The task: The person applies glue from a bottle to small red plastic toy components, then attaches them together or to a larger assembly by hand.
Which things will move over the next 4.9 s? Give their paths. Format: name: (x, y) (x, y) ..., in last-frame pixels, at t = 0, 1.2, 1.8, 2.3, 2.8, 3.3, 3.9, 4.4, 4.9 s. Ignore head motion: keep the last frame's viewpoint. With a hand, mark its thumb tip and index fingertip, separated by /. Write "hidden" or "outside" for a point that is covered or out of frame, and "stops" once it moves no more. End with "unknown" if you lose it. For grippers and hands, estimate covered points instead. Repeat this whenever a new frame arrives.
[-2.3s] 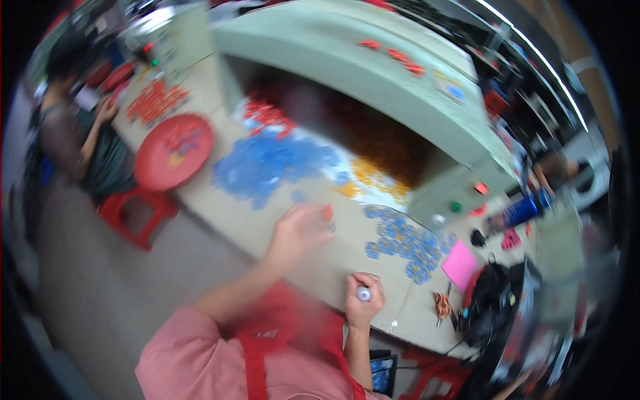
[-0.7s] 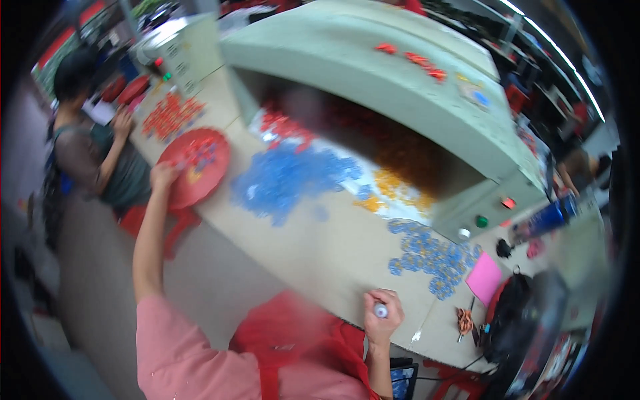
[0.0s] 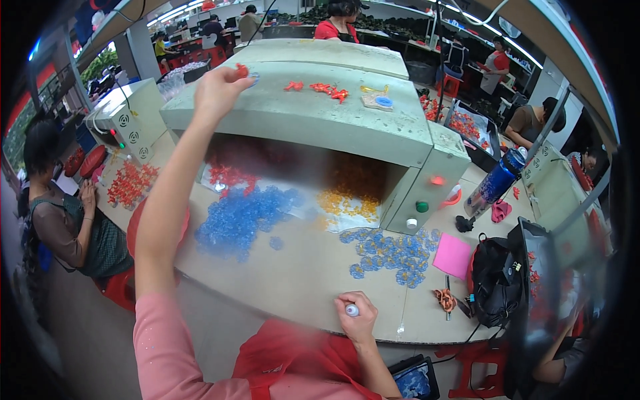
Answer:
red toy figure on blue base: (245, 73) (266, 79) stops
left hand: (249, 83)/(239, 83) outside outside outside outside (331, 395)/(352, 392) outside (344, 351)/(351, 357) (294, 305)/(304, 310)

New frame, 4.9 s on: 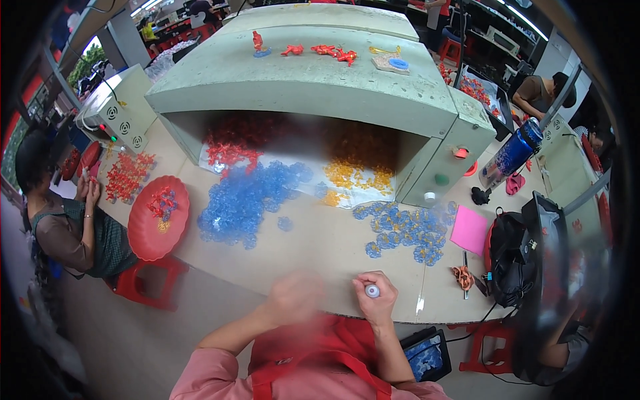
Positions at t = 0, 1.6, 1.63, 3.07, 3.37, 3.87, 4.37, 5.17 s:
small white glue bottle: (371, 291) (372, 298) (371, 298) (375, 298) (381, 298) (380, 297) (381, 299) (384, 286)
blue round toy base: hidden hidden hidden (358, 247) (350, 250) (341, 245) stops
red plastic toy figure: hidden hidden hidden hidden hidden hidden (307, 185) (322, 165)
left hand: (309, 291)/(319, 296) (346, 309)/(356, 298) (373, 346)/(385, 345) (358, 257)/(358, 240) (349, 248)/(349, 232) (285, 124)/(281, 116) (300, 180)/(309, 176) (317, 169)/(323, 151)

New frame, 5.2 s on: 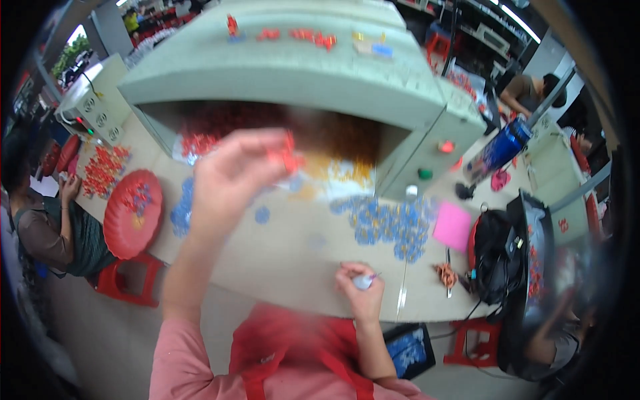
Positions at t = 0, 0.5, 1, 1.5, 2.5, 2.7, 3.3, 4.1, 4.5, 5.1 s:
small white glue bottle: (362, 282) (366, 285) (356, 295) (351, 297) (349, 296) (356, 295) (341, 286) (348, 264) stops
red plastic toy figure: (287, 155) hidden hidden hidden hidden hidden hidden (270, 31) stops
red plastic toy figure: hidden hidden hidden hidden (315, 250) (315, 246) (292, 243) stops
left hand: (280, 160)/(287, 139) (233, 50)/(232, 43) (249, 123)/(248, 118) (249, 118)/(247, 110) (298, 247)/(316, 238) (298, 242)/(313, 232) (290, 248)/(289, 234) stops
right hand: (337, 275)/(342, 266) (342, 278)/(347, 269) (337, 287)/(341, 279) (333, 287)/(338, 280) (330, 286)/(336, 279) (333, 284)/(339, 277) (331, 276)/(340, 271) (332, 264)/(349, 258) stops

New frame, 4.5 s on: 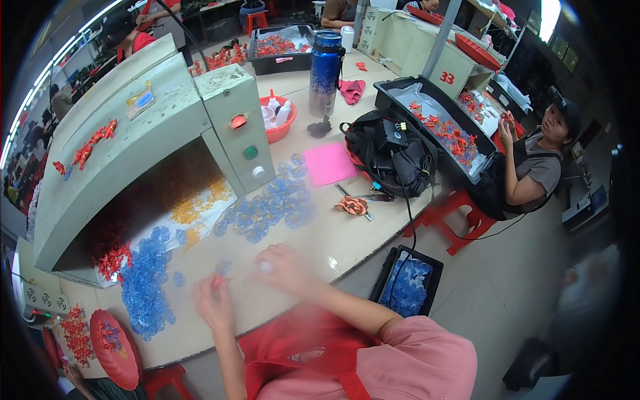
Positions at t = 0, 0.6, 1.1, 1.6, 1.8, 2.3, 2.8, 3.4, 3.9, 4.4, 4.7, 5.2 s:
small white glue bottle: (265, 267) (266, 267) (276, 266) (275, 264) (276, 263) (276, 263) (282, 266) (285, 265) (282, 264) (288, 259) (289, 260) (273, 273)
left hand: (223, 286)/(213, 277) (223, 286)/(213, 278) (227, 282)/(219, 276) stops
right hand: (254, 277)/(262, 262) (254, 277)/(262, 263) (263, 273)/(268, 260) (264, 273)/(267, 252) (264, 273)/(268, 251) (266, 273)/(268, 249) (269, 274)/(271, 247) (274, 271)/(273, 246) (271, 271)/(271, 247) (277, 266)/(277, 241) (279, 266)/(279, 241) (262, 224)/(261, 187)

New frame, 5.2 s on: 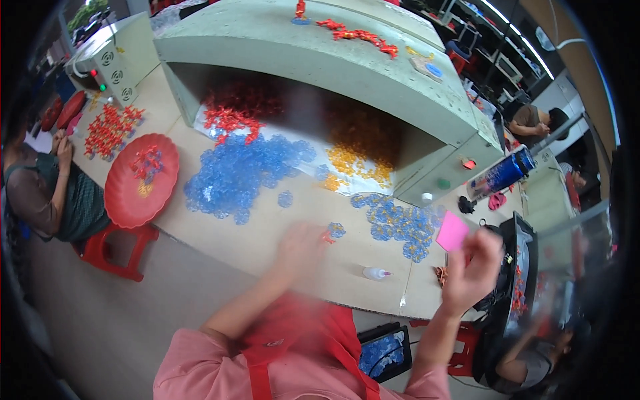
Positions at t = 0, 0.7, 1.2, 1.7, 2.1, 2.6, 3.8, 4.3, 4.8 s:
red toy figure on blue base: (300, 11) (297, 23) (411, 137) (517, 231) (514, 188) (513, 202) (399, 60) (283, 16) (283, 16)
red plastic toy figure: (327, 237) (323, 239) (316, 235) (308, 230) (305, 231) (310, 234) hidden (323, 237) (320, 237)
red plastic toy figure: (330, 25) (330, 25) (330, 25) (330, 25) (330, 25) (330, 25) (330, 25) (330, 25) (346, 21)
left hand: (324, 243)/(326, 230) (320, 244)/(323, 234) (312, 241)/(314, 230) (299, 233)/(302, 221) (294, 238)/(298, 223) (301, 240)/(305, 228) (317, 237)/(318, 225) (319, 241)/(321, 231) (315, 240)/(318, 230)
right hand: (442, 250)/(474, 233) (292, 15)/(291, 12) (418, 148)/(410, 121) (523, 229)/(521, 224) (516, 186)/(516, 186) (516, 196)/(515, 195) (400, 59)/(392, 45) (314, 15)/outside (303, 40)/(311, 34)

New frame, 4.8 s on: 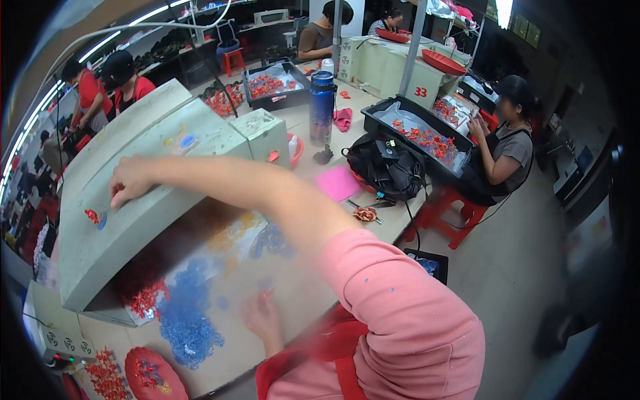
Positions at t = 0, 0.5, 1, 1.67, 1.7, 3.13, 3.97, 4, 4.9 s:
red toy figure on blue base: (96, 217) (96, 217) (96, 217) (96, 217) (96, 217) (91, 207) hidden hidden (278, 297)
red plastic toy figure: (119, 178) (124, 162) (129, 146) (136, 165) (136, 165) (136, 165) hidden hidden hidden
left hand: (267, 299)/(261, 293) (263, 300)/(256, 295) (269, 298)/(262, 293) (269, 297)/(258, 291) (269, 297)/(258, 292) (81, 201)/(70, 198) (137, 267)/(128, 257) (129, 265)/(121, 255) (274, 305)/(262, 285)
right hand: (117, 212)/(118, 198) (114, 207)/(117, 192) (113, 145)/(124, 144) (173, 144)/(168, 137) (197, 149)/(189, 142) (319, 285)/(313, 262) (318, 279)/(314, 268) (319, 279)/(315, 268) (315, 304)/(302, 278)

